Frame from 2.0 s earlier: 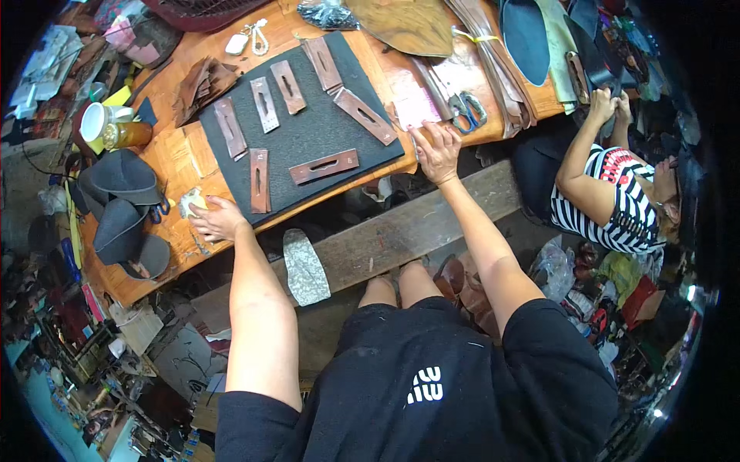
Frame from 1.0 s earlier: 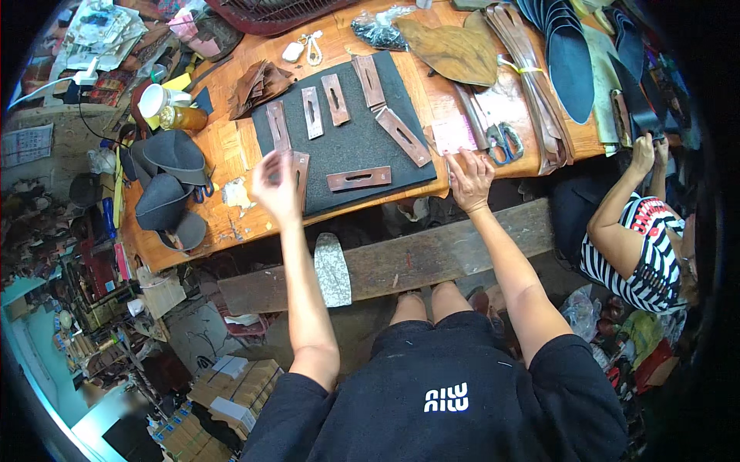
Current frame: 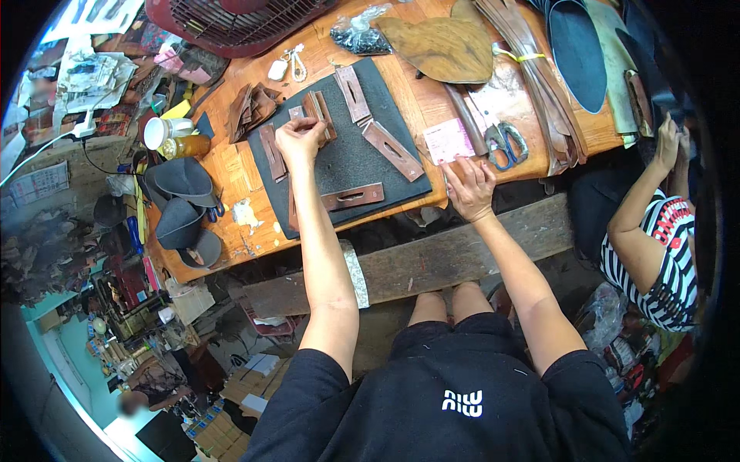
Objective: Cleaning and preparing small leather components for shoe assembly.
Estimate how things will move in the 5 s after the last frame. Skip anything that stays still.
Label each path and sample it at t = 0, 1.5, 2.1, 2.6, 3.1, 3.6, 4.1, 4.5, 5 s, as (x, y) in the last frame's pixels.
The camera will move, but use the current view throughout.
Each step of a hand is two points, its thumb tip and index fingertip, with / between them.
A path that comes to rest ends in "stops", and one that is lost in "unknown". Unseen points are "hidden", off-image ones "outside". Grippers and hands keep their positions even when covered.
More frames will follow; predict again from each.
left hand: (322, 120)/(313, 119) (320, 122)/(315, 121) (325, 123)/(314, 122) (321, 123)/(315, 123) (321, 123)/(314, 123) (321, 123)/(313, 122) (321, 123)/(314, 122) (331, 124)/(318, 123) (338, 116)/(306, 109)

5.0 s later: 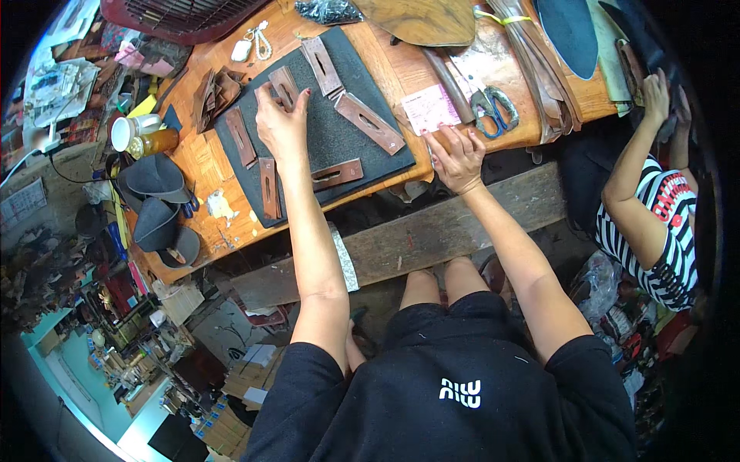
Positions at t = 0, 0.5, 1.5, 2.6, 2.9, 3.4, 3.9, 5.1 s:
left hand: (306, 91)/(271, 87) (291, 113)/(267, 109) (337, 63)/(316, 66) (303, 93)/(282, 97) (303, 92)/(283, 95) (311, 77)/(288, 81) (338, 62)/(312, 66) (328, 57)/(314, 57)
right hand: (432, 154)/(425, 132) (419, 145)/(424, 134) (421, 130)/(421, 119) stops

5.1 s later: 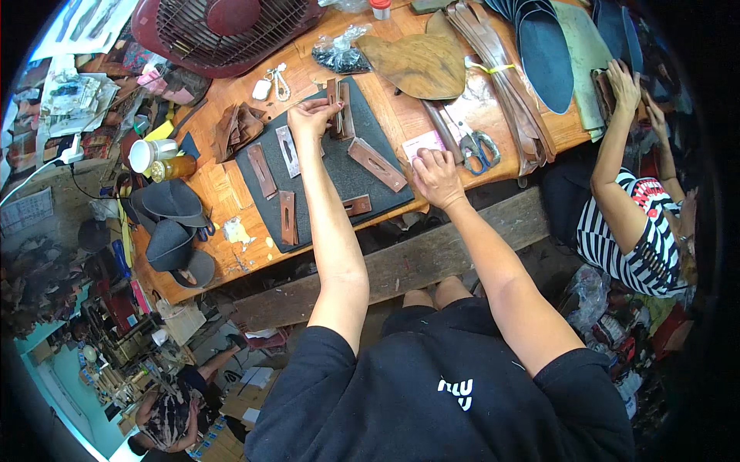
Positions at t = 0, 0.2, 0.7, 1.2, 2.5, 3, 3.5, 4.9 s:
left hand: (341, 103)/(328, 101) (343, 104)/(328, 103) (343, 107)/(326, 105) (344, 106)/(328, 102) (340, 107)/(322, 101) (346, 109)/(329, 105) (362, 139)/(358, 123) (366, 165)/(357, 152)

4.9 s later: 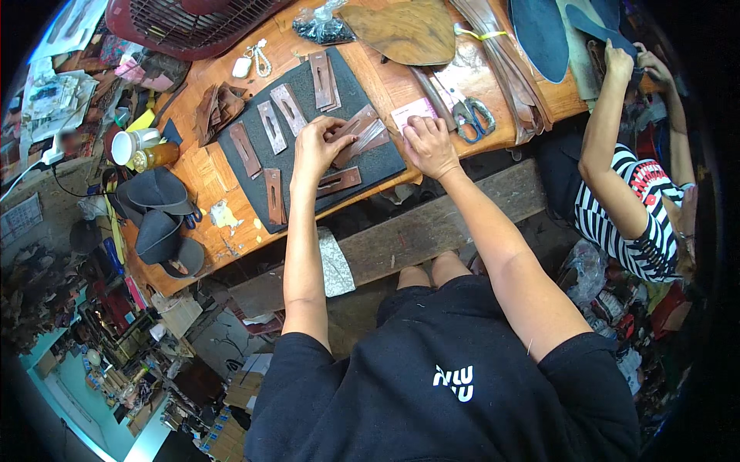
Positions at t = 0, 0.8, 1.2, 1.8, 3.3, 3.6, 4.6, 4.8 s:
slotted brown leather strip: (353, 127) (349, 133) (347, 134) (312, 81) (320, 73) stops
left hand: (352, 136)/(343, 123) (340, 129)/(337, 126) (343, 128)/(337, 126) (303, 72)/(299, 71) (331, 79)/(302, 72) stops
right hand: (407, 141)/(406, 129) (407, 141)/(406, 130) (407, 141)/(406, 131) (407, 142)/(406, 130) (406, 145)/(409, 137) (423, 154)/(419, 143) (423, 155)/(413, 134) (422, 155)/(412, 135)

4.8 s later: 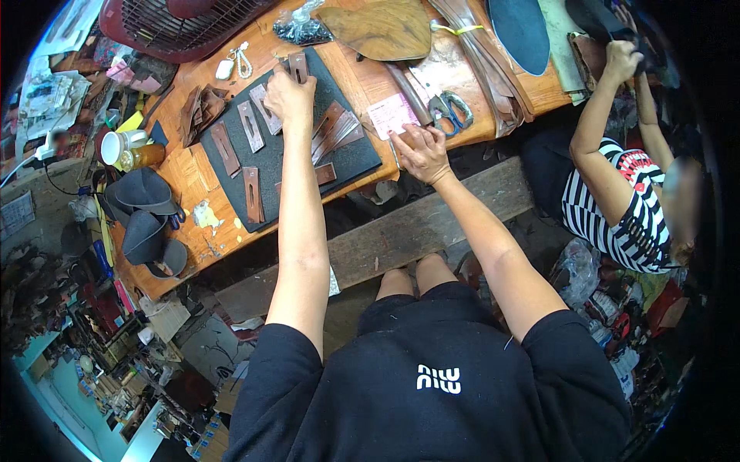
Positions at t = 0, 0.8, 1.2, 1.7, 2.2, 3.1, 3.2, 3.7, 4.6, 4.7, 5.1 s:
left hand: (309, 79)/(282, 72) (288, 80)/(259, 73) outside outside (279, 108)/(261, 109) (267, 119)/(264, 113) stops

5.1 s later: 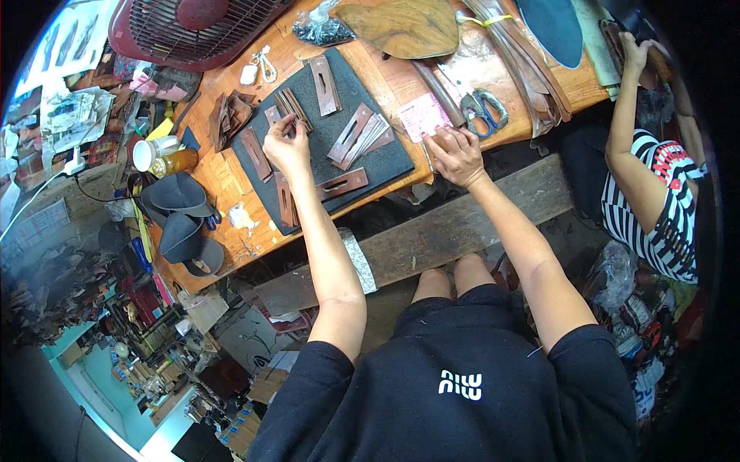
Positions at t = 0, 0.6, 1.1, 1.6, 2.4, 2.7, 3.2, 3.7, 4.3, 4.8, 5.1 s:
slotted brown leather strip: (349, 133) (349, 133) (349, 133) (349, 133) (354, 132) (352, 133) (348, 129) (287, 115) (292, 115) stops
left hand: (300, 120)/(291, 116) (309, 120)/(286, 102) (324, 86)/(301, 84) (330, 85)/(311, 78) (361, 146)/(345, 133) (360, 144)/(346, 135) (342, 131)/(336, 125) (282, 116)/(271, 110) (285, 117)/(278, 109) (285, 117)/(279, 108) (297, 115)/(281, 110)

